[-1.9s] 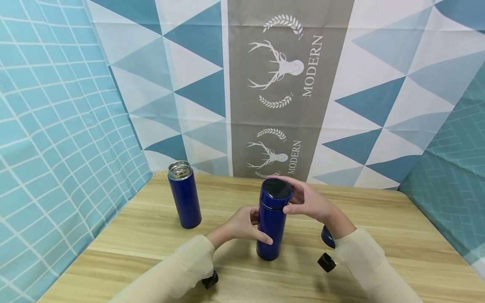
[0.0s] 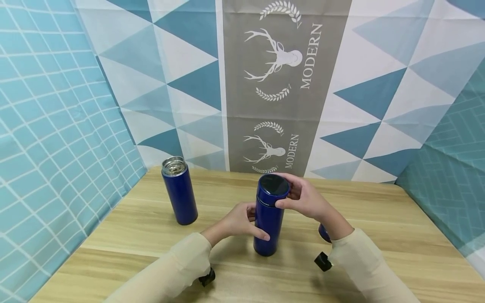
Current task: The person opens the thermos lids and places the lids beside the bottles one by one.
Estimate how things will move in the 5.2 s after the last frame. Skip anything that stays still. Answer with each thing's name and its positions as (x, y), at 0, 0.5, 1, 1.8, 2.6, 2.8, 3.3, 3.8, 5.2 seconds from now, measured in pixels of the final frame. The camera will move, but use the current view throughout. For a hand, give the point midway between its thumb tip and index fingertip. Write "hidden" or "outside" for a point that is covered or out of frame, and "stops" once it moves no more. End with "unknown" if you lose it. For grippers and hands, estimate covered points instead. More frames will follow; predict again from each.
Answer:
blue thermos bottle: (268, 228) (268, 228) (268, 228) (268, 228) (268, 229) (268, 229) (266, 225) (265, 223) (243, 185)
blue thermos lid with black top: (273, 189) (273, 189) (273, 188) (273, 190) (274, 189) (273, 191) (276, 188) (282, 190) (312, 225)
left hand: (266, 226) (266, 226) (266, 227) (268, 221) (268, 221) (267, 221) (266, 219) (265, 219) (240, 183)
right hand: (269, 190) (269, 189) (268, 189) (267, 188) (266, 189) (267, 190) (269, 188) (274, 191) (306, 223)

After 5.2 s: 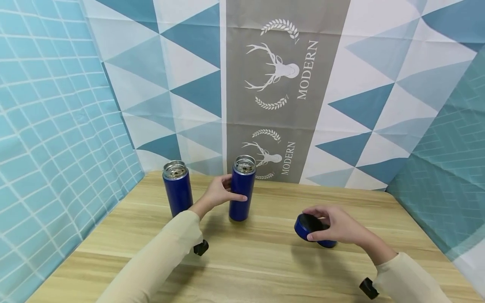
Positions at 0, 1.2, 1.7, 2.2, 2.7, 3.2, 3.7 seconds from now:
blue thermos bottle: (242, 189) (238, 185) (236, 185) stops
blue thermos lid with black top: (308, 227) (310, 249) (305, 245) stops
right hand: (303, 226) (301, 250) (298, 245) stops

